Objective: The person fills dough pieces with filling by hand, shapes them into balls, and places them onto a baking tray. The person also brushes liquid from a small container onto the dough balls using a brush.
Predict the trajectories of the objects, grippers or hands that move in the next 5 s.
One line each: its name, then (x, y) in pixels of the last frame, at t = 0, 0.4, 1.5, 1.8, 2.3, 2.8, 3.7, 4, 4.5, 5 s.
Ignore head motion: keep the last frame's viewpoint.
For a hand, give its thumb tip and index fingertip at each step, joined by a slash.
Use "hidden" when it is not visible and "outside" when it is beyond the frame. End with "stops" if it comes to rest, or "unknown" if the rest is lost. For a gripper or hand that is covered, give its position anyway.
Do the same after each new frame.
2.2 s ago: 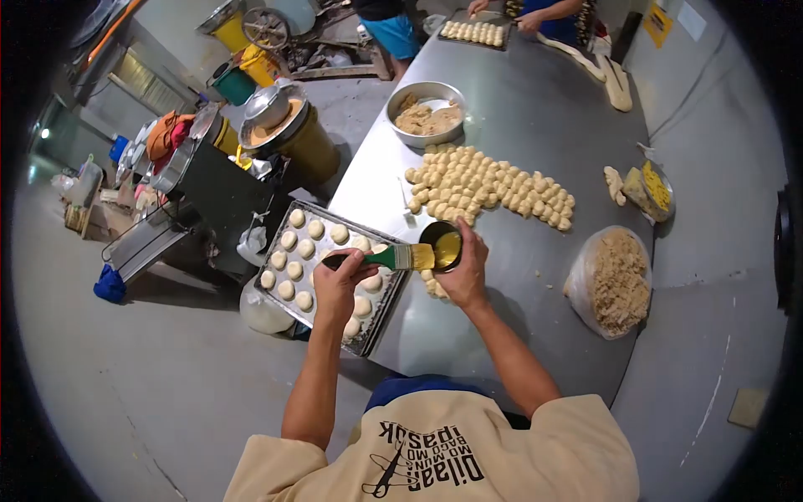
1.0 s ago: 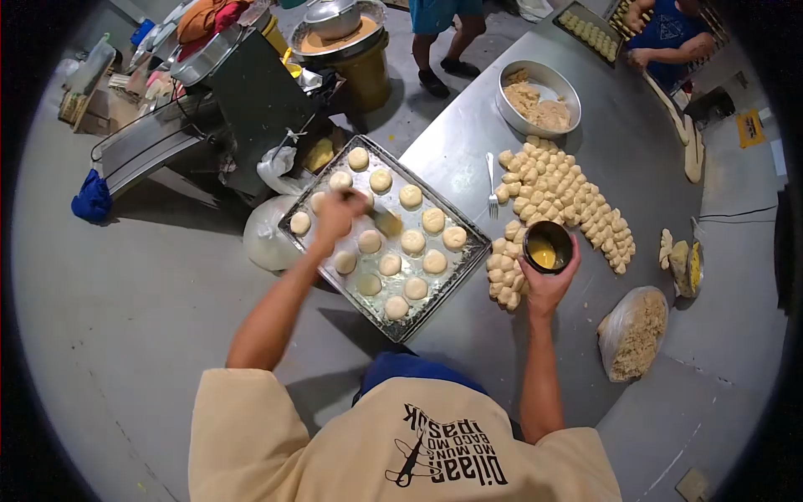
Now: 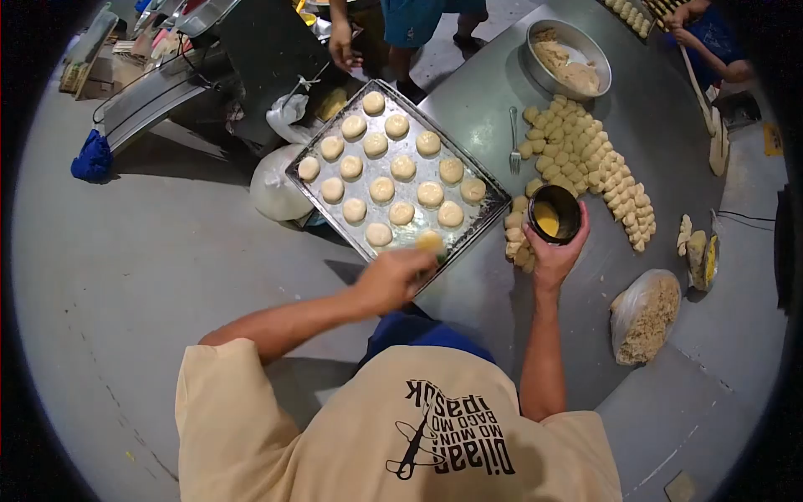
green-handled pastry brush: (432, 254) (274, 151) (566, 297) (573, 298) (567, 199) (485, 126) (506, 129) stops
small cup of egg wash: (553, 215) (552, 220) (553, 290) (572, 302) (561, 191) (487, 120) (496, 120) stops
small pale dough piece: hidden hidden hidden hidden hidden (543, 251) (604, 308) (615, 346) (611, 343) (596, 335)
left hand: (429, 276)/(432, 266) (267, 147)/(265, 144) (576, 307)/(567, 276) (574, 310)/(571, 297) (572, 208)/(568, 215) (497, 129)/(495, 133) (593, 265)/(584, 263) (624, 355)/(617, 347) (616, 342)/(613, 337) (600, 334)/(601, 330)
right hand: (527, 224)/(579, 203) (523, 230)/(575, 207) (533, 309)/(586, 278) (564, 322)/(614, 296) (587, 276)/(594, 265) (538, 252)/(548, 250) (612, 314)/(613, 299) (613, 342)/(617, 331) (635, 361)/(646, 354) (625, 352)/(634, 348)

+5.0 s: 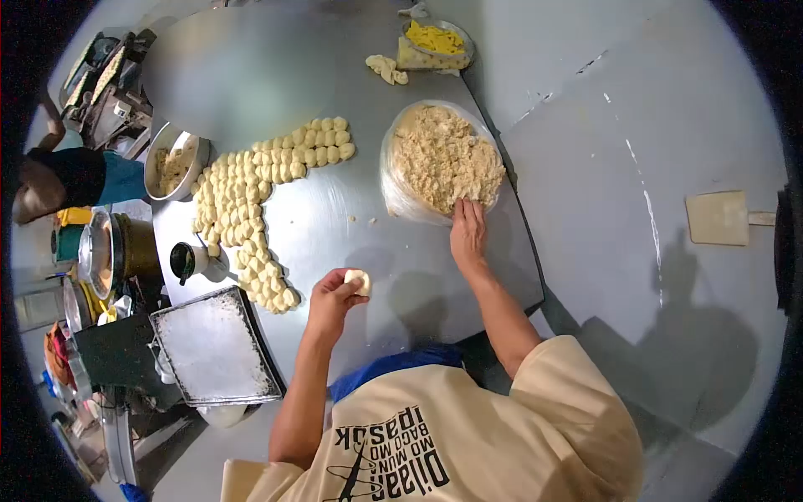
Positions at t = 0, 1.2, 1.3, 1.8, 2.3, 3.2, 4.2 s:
small pale dough piece: (358, 282) (449, 227) (436, 231) (345, 257) (349, 260) (352, 283) (347, 281)
left hand: (358, 279)/(360, 272) (455, 235)/(451, 228) (447, 243)/(442, 230) (355, 271)/(347, 248) (344, 266)/(346, 252) (347, 288)/(346, 279) (345, 299)/(343, 282)
right hand: (460, 213)/(460, 200) (456, 232)/(453, 224) (442, 236)/(440, 227) (367, 245)/(365, 241) (350, 262)/(342, 248) (349, 278)/(350, 271) (356, 286)/(342, 269)

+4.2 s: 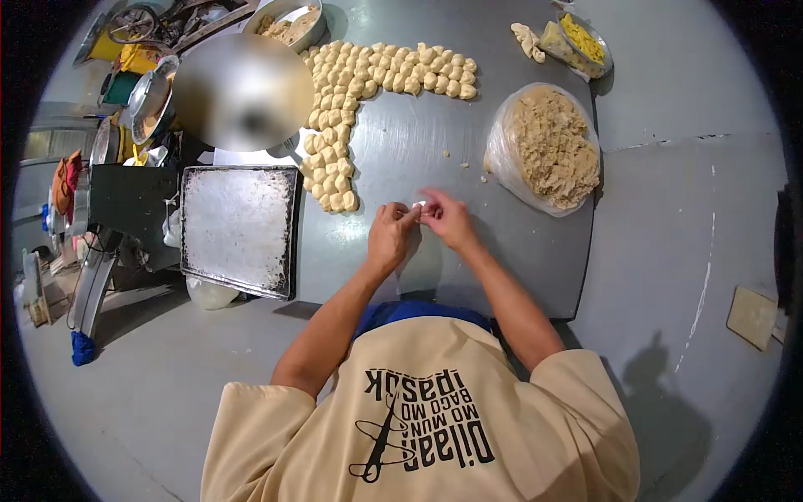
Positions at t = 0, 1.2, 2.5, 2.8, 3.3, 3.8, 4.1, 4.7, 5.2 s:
small pale dough piece: (419, 208) (419, 212) (228, 191) (257, 200) (286, 188) (268, 190) (277, 188) stops
small pale dough piece: hidden hidden hidden hidden hidden hidden hidden (438, 146) (430, 192)
left hand: (410, 224)/(417, 207) (388, 235)/(397, 220) (249, 241)/(252, 232) (259, 232)/(255, 218) (288, 198)/(279, 177) (275, 192)/(267, 182) (314, 161)/(309, 156) (433, 147)/(431, 144) (429, 186)/(429, 186)
right hand: (424, 217)/(420, 195) (420, 189)/(423, 168) (239, 209)/(223, 203) (328, 245)/(321, 235) (463, 170)/(457, 152) (532, 174)/(528, 160) (513, 97)/(518, 92) (442, 151)/(446, 141) (537, 197)/(550, 179)

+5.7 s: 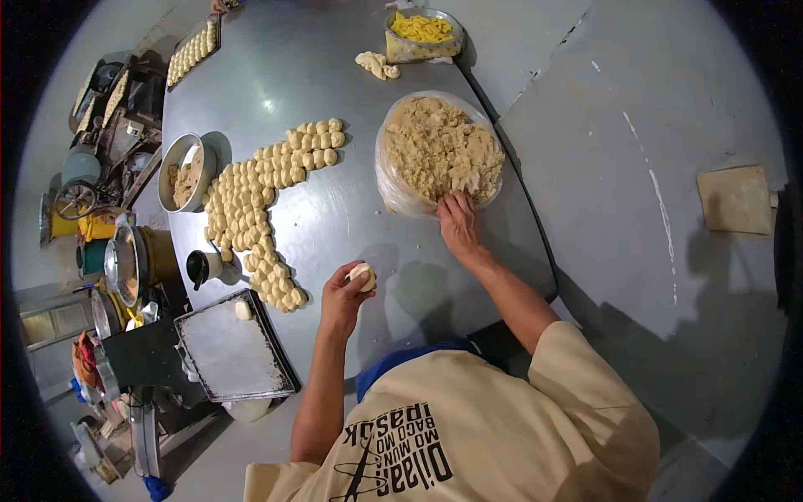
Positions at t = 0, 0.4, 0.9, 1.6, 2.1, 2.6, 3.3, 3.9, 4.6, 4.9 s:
small pale dough piece: (363, 277) (374, 266) (400, 230) (353, 238) (344, 257) (324, 277) (345, 272) stops
left hand: (364, 272)/(364, 266) (372, 262)/(376, 257) (396, 223)/(403, 218) (343, 240)/(352, 225) (335, 265)/(343, 245) (315, 277)/(318, 269) (336, 273)/(335, 269) (346, 281)/(343, 272) (338, 283)/(340, 274) (348, 293)/(349, 286)
right hand: (444, 209)/(442, 199) (458, 211)/(463, 206) (437, 213)/(436, 204) (423, 139)/(425, 138) (350, 254)/(350, 240) (322, 277)/(315, 267) (350, 268)/(340, 262) (350, 271)/(334, 248) (354, 273)/(341, 264) (352, 274)/(350, 270)

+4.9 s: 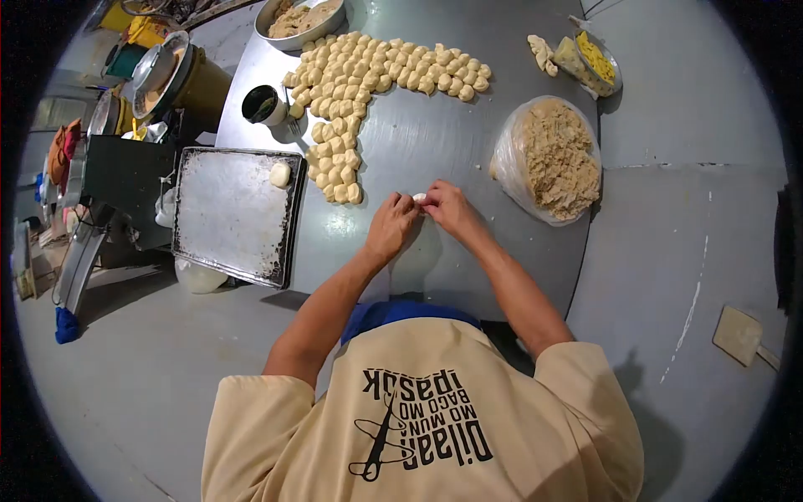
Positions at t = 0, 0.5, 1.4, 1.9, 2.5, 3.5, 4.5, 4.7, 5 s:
small pale dough piece: (419, 200) (411, 205) (256, 207) (270, 198) stops
small pale dough piece: hidden hidden hidden hidden hidden (438, 195) (437, 232) (423, 227) (470, 216)
left hand: (413, 219)/(418, 213) (362, 225)/(362, 221) (258, 234)/(258, 230) (270, 206)/(256, 188) (301, 223)/(293, 214) (442, 193)/(451, 191) (437, 232)/(440, 228) (424, 227)/(426, 223) (473, 210)/(474, 209)
right hand: (426, 205)/(425, 199) (399, 171)/(412, 140) (266, 219)/(251, 211) (274, 181)/(262, 161) (319, 132)/(311, 127) (440, 198)/(440, 191) (545, 205)/(550, 195) (541, 212)/(545, 202) (552, 216)/(558, 206)

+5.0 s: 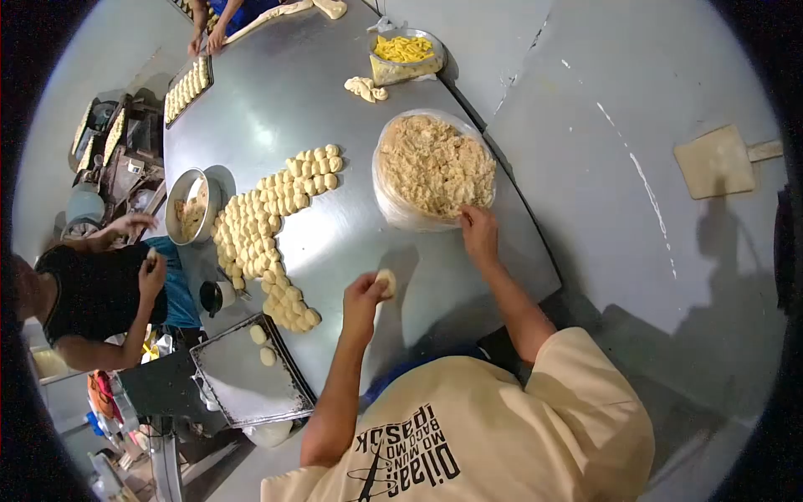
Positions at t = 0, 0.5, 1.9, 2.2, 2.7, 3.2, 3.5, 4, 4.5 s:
small pale dough piece: (385, 284) (437, 245) (417, 217) (409, 218) (388, 265) (354, 302) (353, 302) (362, 304) (353, 303)
left hand: (382, 279)/(387, 275) (437, 239)/(438, 239) (411, 208)/(417, 205) (404, 212)/(412, 209) (381, 266)/(383, 258) (346, 302)/(349, 300) (353, 302)/(351, 303) (360, 308)/(354, 303) (354, 313)/(352, 303)
right hand: (463, 220)/(462, 206) (455, 221)/(451, 210) (434, 219)/(431, 206) (422, 222)/(421, 204) (392, 266)/(384, 251) (358, 301)/(351, 292) (359, 302)/(354, 296) (358, 297)/(353, 291) (365, 303)/(341, 292)

